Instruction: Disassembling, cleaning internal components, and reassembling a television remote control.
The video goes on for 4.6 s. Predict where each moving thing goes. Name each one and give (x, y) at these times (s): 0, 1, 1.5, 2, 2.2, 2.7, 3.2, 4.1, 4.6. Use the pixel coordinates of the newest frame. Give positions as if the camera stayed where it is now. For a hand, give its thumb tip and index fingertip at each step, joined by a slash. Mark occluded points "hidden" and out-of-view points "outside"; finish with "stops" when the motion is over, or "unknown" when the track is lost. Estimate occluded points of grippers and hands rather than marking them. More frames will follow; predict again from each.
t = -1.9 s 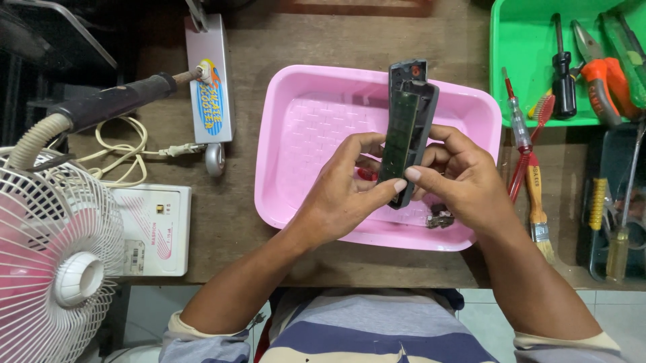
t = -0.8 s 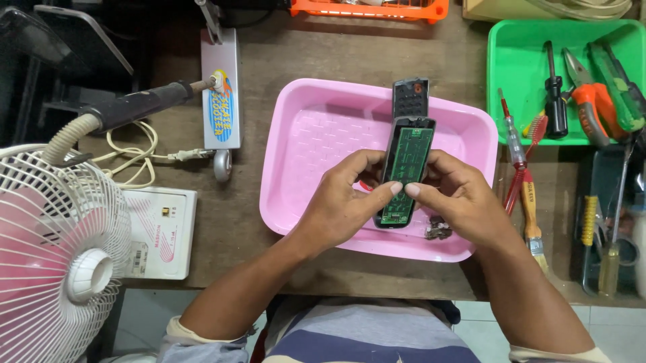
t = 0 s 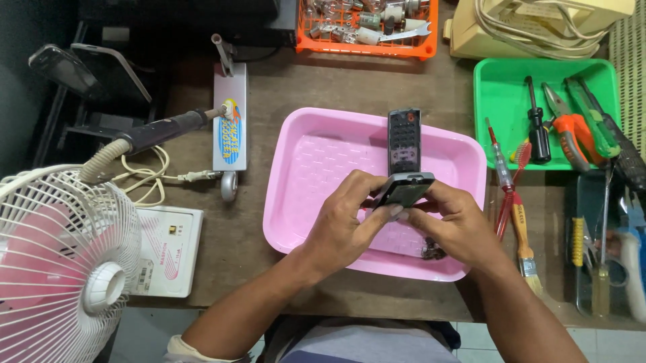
gray remote back shell with green circuit board: (403, 195) (392, 206) (386, 207) (374, 193) (377, 196) (390, 216) (389, 221) (378, 206) (384, 210)
wooden-handled paintbrush: (524, 245) (524, 245) (526, 239) (528, 233) (540, 241) (642, 243) (640, 216) (564, 254) (608, 254)
left hand: (398, 207)/(394, 187) (405, 202)/(416, 196) (402, 220)/(403, 206) (391, 207)/(396, 190) (391, 216)/(403, 192) (401, 238)/(420, 192) (406, 241)/(425, 216) (388, 221)/(403, 180) (397, 222)/(417, 191)
right hand: (402, 214)/(394, 188) (420, 202)/(421, 177) (486, 205)/(487, 191) (517, 246)/(533, 233) (531, 249)/(546, 229) (567, 242)/(596, 228) (476, 216)/(486, 204) (521, 254)/(526, 257) (511, 203)/(519, 204)

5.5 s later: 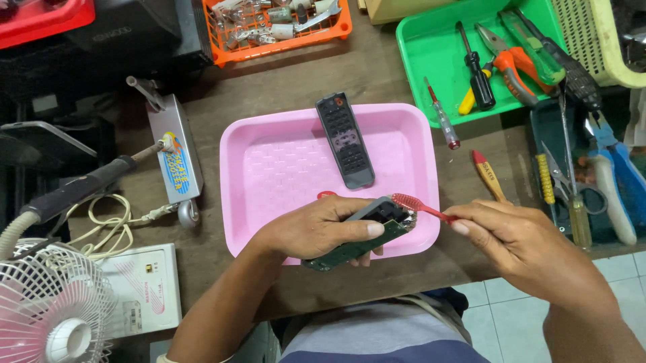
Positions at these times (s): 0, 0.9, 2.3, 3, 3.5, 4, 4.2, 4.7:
gray remote back shell with green circuit board: (358, 238) (362, 241) (361, 265) (355, 266) (350, 255) (350, 250) stops
red toothbrush: (449, 219) (470, 225) (434, 222) (413, 230) (425, 221) (428, 228) (417, 222) (423, 223)
left hand: (378, 229)/(391, 235) (386, 227)/(401, 234) (387, 242)/(408, 255) (380, 240)/(393, 258) (372, 237)/(388, 251) (375, 233)/(386, 244) stops
right hand: (461, 228)/(441, 218) (488, 241)/(473, 225) (444, 222)/(425, 214) (447, 217)/(425, 209) (463, 222)/(447, 204) (475, 231)/(441, 216) (480, 228)/(450, 209) (490, 231)/(456, 207)

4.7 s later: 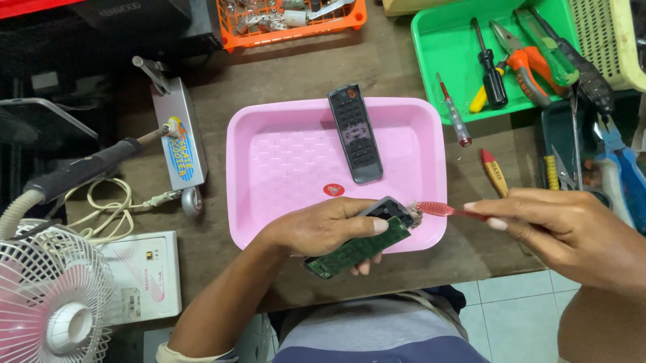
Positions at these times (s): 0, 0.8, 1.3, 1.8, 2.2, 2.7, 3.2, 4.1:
gray remote back shell with green circuit board: (359, 242) (354, 246) (359, 256) (353, 249) (353, 241) (351, 238) (352, 232) (335, 197)
red toothbrush: (474, 216) (485, 208) (443, 189) (441, 208) (503, 169) (452, 188) (473, 166) (451, 164)
left hand: (385, 226)/(397, 235) (377, 228)/(388, 240) (382, 238)/(410, 247) (377, 227)/(391, 240) (369, 226)/(387, 229) (373, 220)/(384, 223) (368, 199)/(380, 215) (309, 155)/(362, 167)
right hand: (502, 229)/(469, 205) (500, 217)/(476, 195) (444, 194)/(431, 180) (445, 212)/(424, 198) (510, 179)/(506, 161) (463, 198)/(451, 180) (482, 173)/(471, 156) (454, 162)/(453, 155)

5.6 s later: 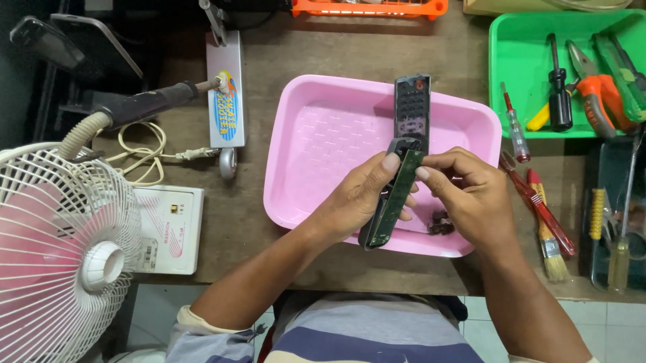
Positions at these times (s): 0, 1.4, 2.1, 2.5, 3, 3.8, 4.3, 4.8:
gray remote back shell with green circuit board: (392, 195) (401, 201) (404, 204) (403, 204) (402, 202) (415, 184) (408, 171) (401, 151)
left hand: (398, 152)/(416, 177) (410, 161)/(431, 185) (426, 200)/(432, 190) (427, 200)/(433, 190) (427, 195)/(432, 185) (408, 216)/(424, 170) (405, 197)/(426, 160) (404, 185)/(405, 138)
right hand: (422, 168)/(420, 159) (422, 171)/(421, 149) (431, 157)/(421, 153) (428, 159)/(417, 154) (425, 165)/(419, 150) (451, 146)/(444, 132) (444, 148)/(444, 116) (433, 161)/(422, 137)

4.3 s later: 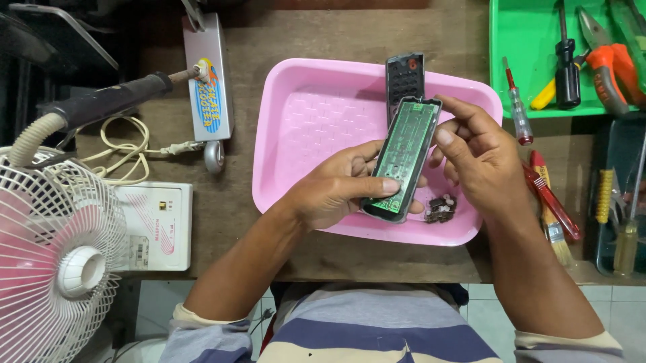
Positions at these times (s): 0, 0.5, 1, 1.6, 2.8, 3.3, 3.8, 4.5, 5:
gray remote back shell with green circuit board: (402, 159) (394, 138) (419, 131) (402, 138) (402, 158) (401, 164) (404, 165) (404, 177) (404, 185)
left hand: (396, 189)/(421, 146) (395, 176)/(398, 124) (396, 164)/(388, 109) (388, 160)/(413, 122) (391, 159)/(403, 149) (396, 168)/(400, 136) (398, 169)/(400, 136) (399, 177)/(401, 150) (399, 170)/(401, 157)
right hand: (440, 133)/(440, 98) (428, 148)/(417, 122) (424, 156)/(431, 141) (423, 152)/(424, 126) (424, 144)/(426, 116) (421, 152)/(431, 107) (424, 151)/(421, 130) (425, 148)/(418, 152) (423, 148)/(420, 164)

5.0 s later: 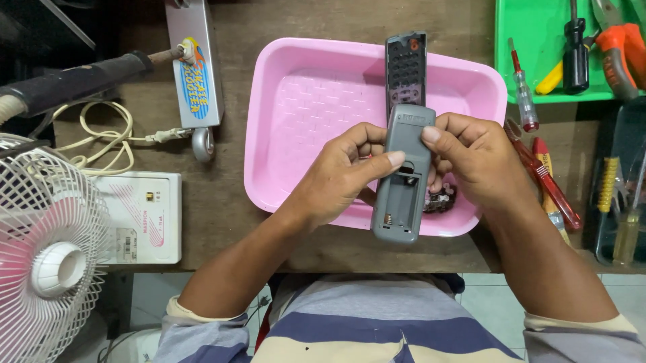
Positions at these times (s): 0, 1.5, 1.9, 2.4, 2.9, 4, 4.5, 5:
gray remote back shell with green circuit board: (404, 173) (401, 160) (365, 125) (343, 127) (338, 134) (340, 128) (339, 119) (373, 95)
left hand: (400, 158)/(402, 144) (403, 160)/(407, 137) (368, 126)/(365, 113) (346, 121)/(330, 92) (341, 131)/(324, 99) (342, 122)/(324, 90) (339, 116)/(338, 100) (376, 93)/(374, 68)
right hand: (424, 135)/(421, 152) (427, 132)/(422, 145) (447, 126)/(445, 138) outside outside outside outside outside

